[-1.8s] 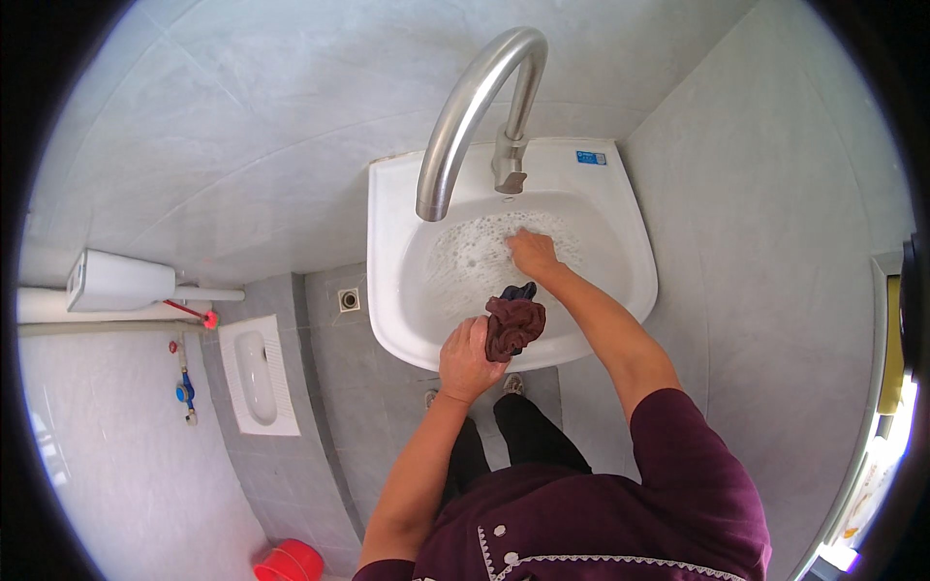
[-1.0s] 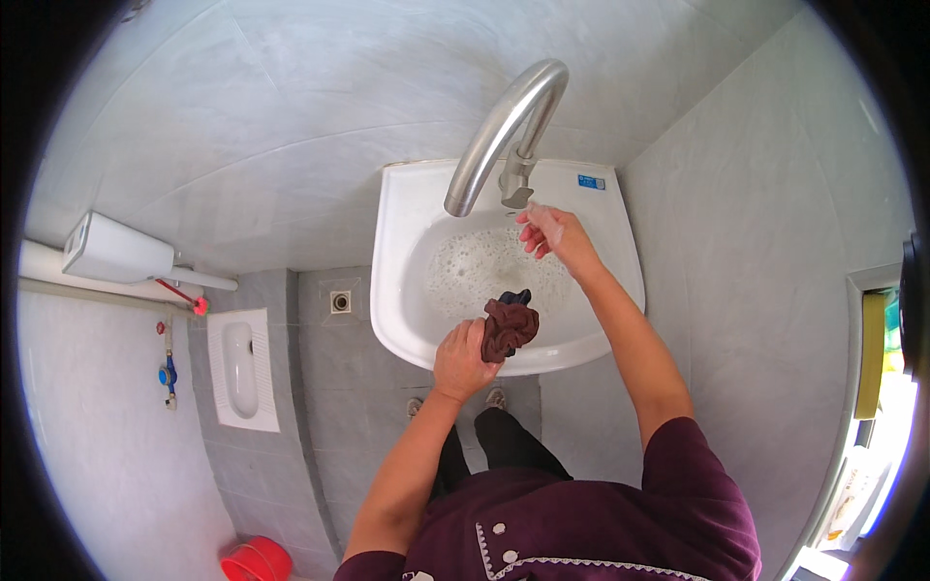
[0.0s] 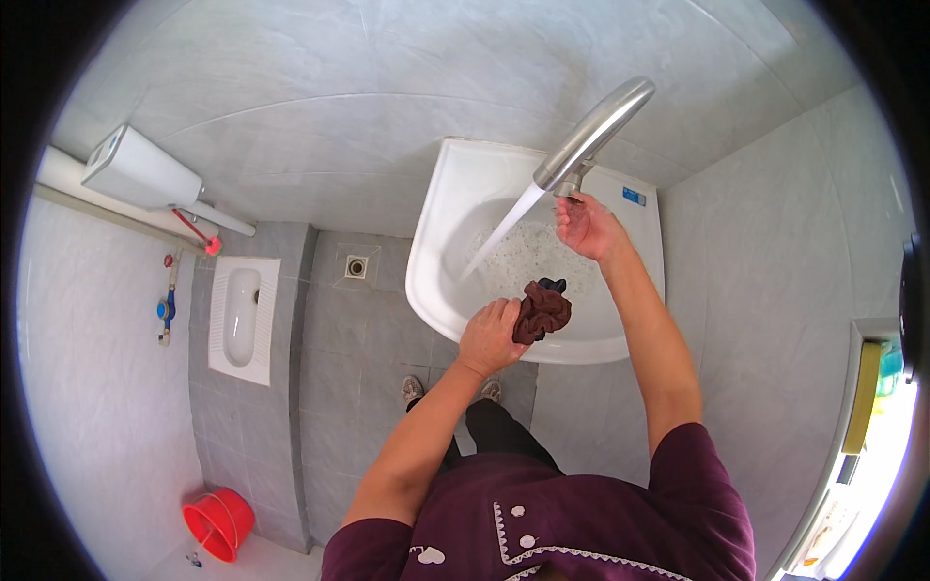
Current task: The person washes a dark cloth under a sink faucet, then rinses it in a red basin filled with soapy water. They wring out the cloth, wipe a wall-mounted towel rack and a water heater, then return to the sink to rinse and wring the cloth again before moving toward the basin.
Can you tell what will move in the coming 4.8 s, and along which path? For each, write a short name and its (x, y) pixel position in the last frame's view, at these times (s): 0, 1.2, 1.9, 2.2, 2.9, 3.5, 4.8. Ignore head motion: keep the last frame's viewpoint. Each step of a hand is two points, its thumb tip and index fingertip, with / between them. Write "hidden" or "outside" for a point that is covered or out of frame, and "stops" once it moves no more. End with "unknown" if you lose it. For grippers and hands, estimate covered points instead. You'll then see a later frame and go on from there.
dark navy cloth: (551, 286) (552, 294) (296, 332) (250, 373) (263, 473) hidden outside
reddish-brown cloth: (542, 312) (536, 321) (295, 363) (252, 397) (262, 488) (299, 547) outside
left hand: (524, 336)/(518, 304) (522, 334)/(517, 308) (312, 380)/(276, 359) (267, 409)/(240, 399) (276, 492)/(261, 493) (316, 547)/(299, 550) outside
right hand: (572, 191)/(557, 201) (560, 278)/(554, 278) (572, 199)/(571, 192) (581, 194)/(580, 189) (583, 192)/(584, 187) (597, 223)/(601, 206) (295, 401)/(300, 397)

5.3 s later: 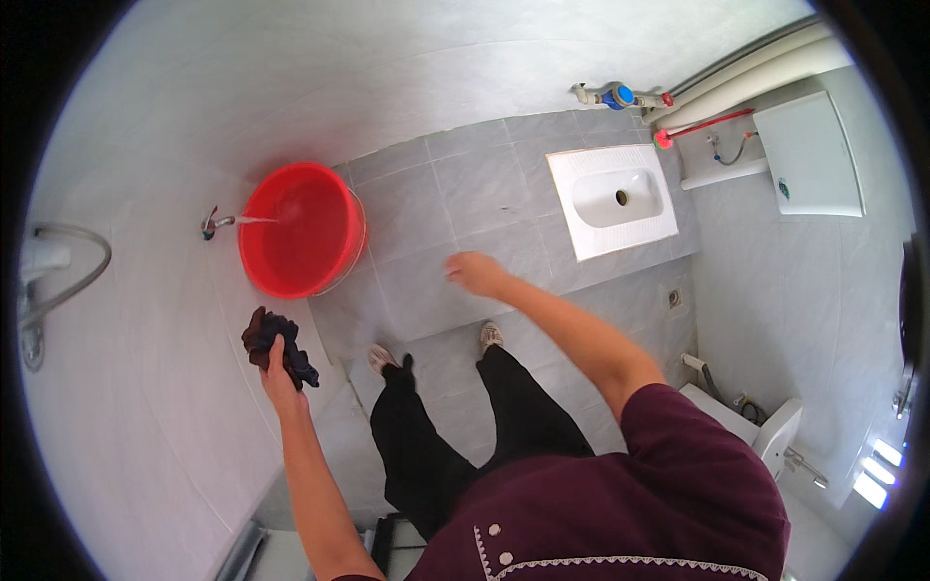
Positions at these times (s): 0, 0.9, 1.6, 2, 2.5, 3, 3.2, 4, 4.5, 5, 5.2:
dark navy cloth: (288, 349) (307, 248) (283, 262) (298, 267) (288, 260) (299, 255) (306, 258) (297, 254) (302, 253) (257, 282) (261, 250)
reddish-brown cloth: (257, 334) (298, 243) hidden hidden (295, 267) (309, 264) (315, 264) (309, 262) (296, 251) (280, 237) (280, 251)
left hand: (279, 340)/(272, 332) (316, 252)/(300, 250) (290, 254)/(301, 255) (292, 249)/(303, 243) (287, 251)/(296, 245) (287, 248)/(298, 242) (292, 251)/(296, 254) (285, 250)/(299, 246) (287, 254)/(295, 261) (260, 256)/(279, 252) (252, 243)/(278, 233)
right hand: (447, 275)/(446, 269) (312, 248)/(325, 243) (288, 253)/(278, 252) (292, 241)/(296, 239) (288, 244)/(284, 244) (299, 229)/(306, 228) (310, 234)/(315, 230) (299, 230)/(302, 230) (300, 238)/(298, 235) (263, 265)/(260, 261) (266, 218)/(268, 220)

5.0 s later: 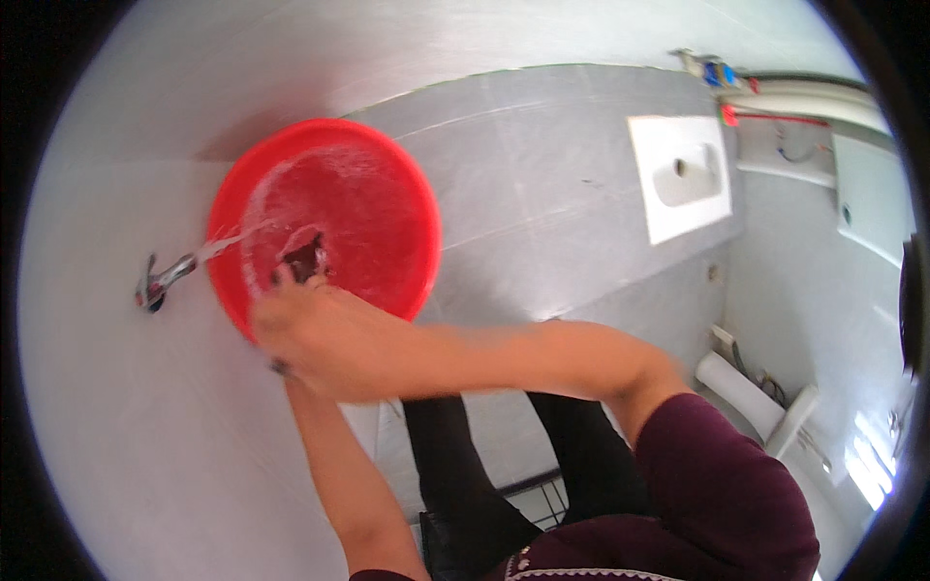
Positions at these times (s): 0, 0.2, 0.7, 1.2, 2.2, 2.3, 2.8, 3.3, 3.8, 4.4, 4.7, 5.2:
dark navy cloth: (279, 363) (276, 306) (293, 299) (316, 301) (278, 370) (294, 359) (551, 405) (774, 405) (821, 400) (826, 498) (820, 505) (823, 468)
reddish-brown cloth: (304, 260) (317, 298) (321, 277) hidden hidden hidden hidden hidden (827, 404) (835, 500) (813, 505) (806, 486)
left hand: (262, 290)/(293, 270) (251, 296)/(300, 255) (268, 281)/(332, 222) (311, 253)/(315, 259) (238, 340)/(303, 328) (284, 316)/(312, 322) (341, 300)/(283, 244) (784, 440)/(837, 386) (840, 406)/(834, 373) (844, 513)/(851, 484) (826, 508)/(838, 485) (828, 467)/(831, 453)
right hand: (300, 359)/(290, 349) (274, 234)/(277, 235) (290, 194)/(275, 203) (262, 243)/(270, 222) (204, 331)/(183, 317) (194, 296)/(189, 295) (212, 247)/(215, 228) (797, 336)/(754, 317) (828, 432)/(835, 408) (797, 508)/(806, 475) (798, 520)/(807, 509) (820, 477)/(827, 463)

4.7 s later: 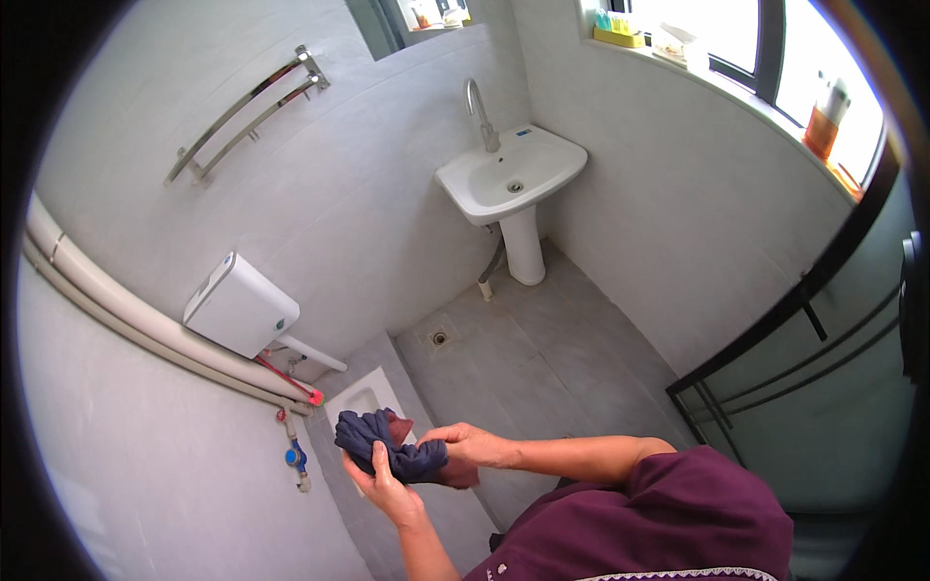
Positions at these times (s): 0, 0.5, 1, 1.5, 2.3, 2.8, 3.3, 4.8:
dark navy cloth: (385, 447) (398, 348) (335, 130) (289, 85) (195, 197) (307, 65) (185, 150) (288, 72)
reddish-brown cloth: (403, 433) (421, 401) (325, 321) (278, 310) (242, 314) (259, 285) (259, 312) (270, 318)
left hand: (373, 444)/(352, 434) (385, 365)/(378, 359) (301, 315)/(309, 306) (258, 313)/(261, 307) (228, 312)/(234, 307) (244, 283)/(247, 279) (256, 322)/(257, 318) (262, 327)/(263, 325)
right hand: (429, 455)/(411, 452) (413, 322)/(391, 339) (353, 113)/(343, 106) (283, 71)/(277, 64) (172, 191)/(166, 189) (267, 31)/(275, 31) (182, 151)/(188, 146) (275, 69)/(263, 80)

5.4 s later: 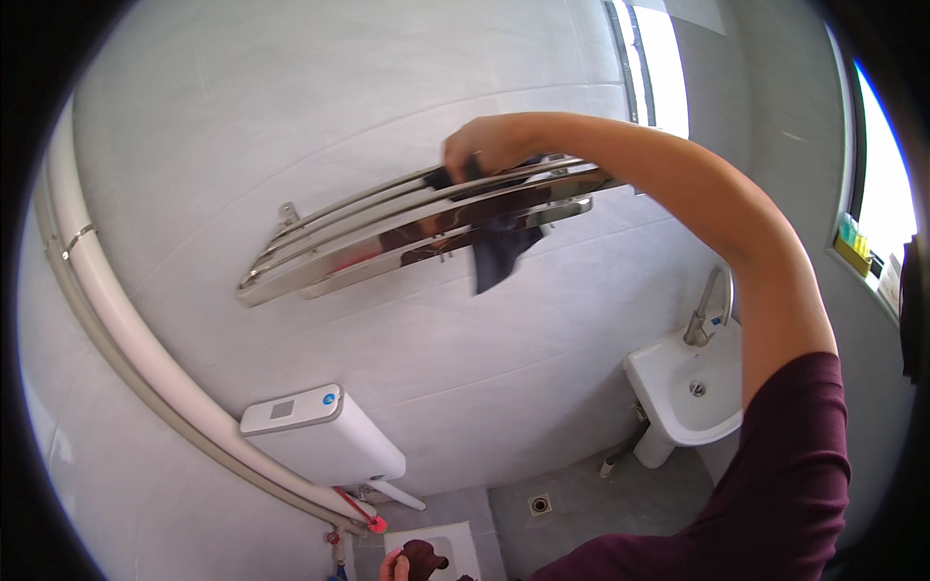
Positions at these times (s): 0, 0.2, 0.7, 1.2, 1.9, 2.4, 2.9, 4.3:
dark navy cloth: (494, 225) (553, 146) (589, 226) (397, 287) (331, 404) (275, 427) (355, 451) (366, 456)
reddish-brown cloth: (421, 558) (439, 548) (464, 545) (450, 578) outside outside outside outside
left hand: (404, 559)/(408, 549) (423, 541)/(426, 532) (442, 537)/(444, 527) (424, 577)/(419, 569) outside outside outside outside
right hand: (492, 174)/(468, 187) (588, 129)/(560, 126) (605, 211)/(604, 183) (383, 275)/(368, 249) (323, 400)/(311, 383) (264, 436)/(255, 412) (364, 450)/(355, 453) (386, 455)/(371, 460)

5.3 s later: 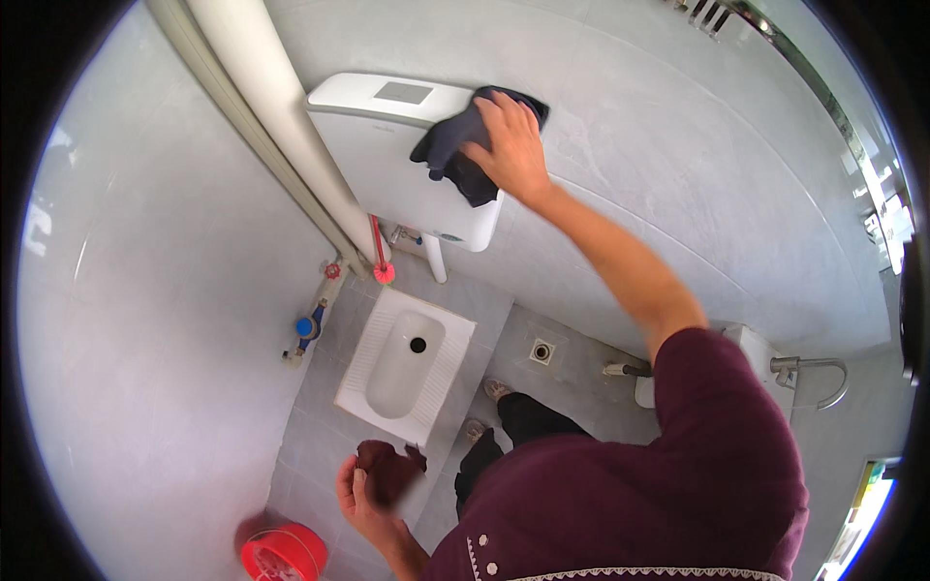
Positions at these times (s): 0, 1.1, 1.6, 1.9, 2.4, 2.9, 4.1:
dark navy cloth: (465, 145) (547, 417) (628, 473) (668, 512) (724, 501) (741, 482) (741, 438)
reddish-brown cloth: (388, 472) (473, 437) (638, 449) (688, 481) (748, 467) (756, 448) (733, 425)
steel sink faucet lever: (782, 375) (782, 375) (782, 375) (782, 375) (782, 375) (782, 375) (800, 396)
left hand: (358, 472)/(353, 459) (459, 433)/(455, 407) (632, 483)/(636, 446) (673, 510)/(679, 481) (733, 491)/(740, 467) (745, 472)/(752, 448) (723, 438)/(736, 423)
right hand: (470, 145)/(485, 100) (555, 427)/(553, 394) (605, 498)/(639, 452) (662, 535)/(692, 486) (712, 486)/(695, 469) (740, 419)/(738, 409) (831, 410)/(823, 399)

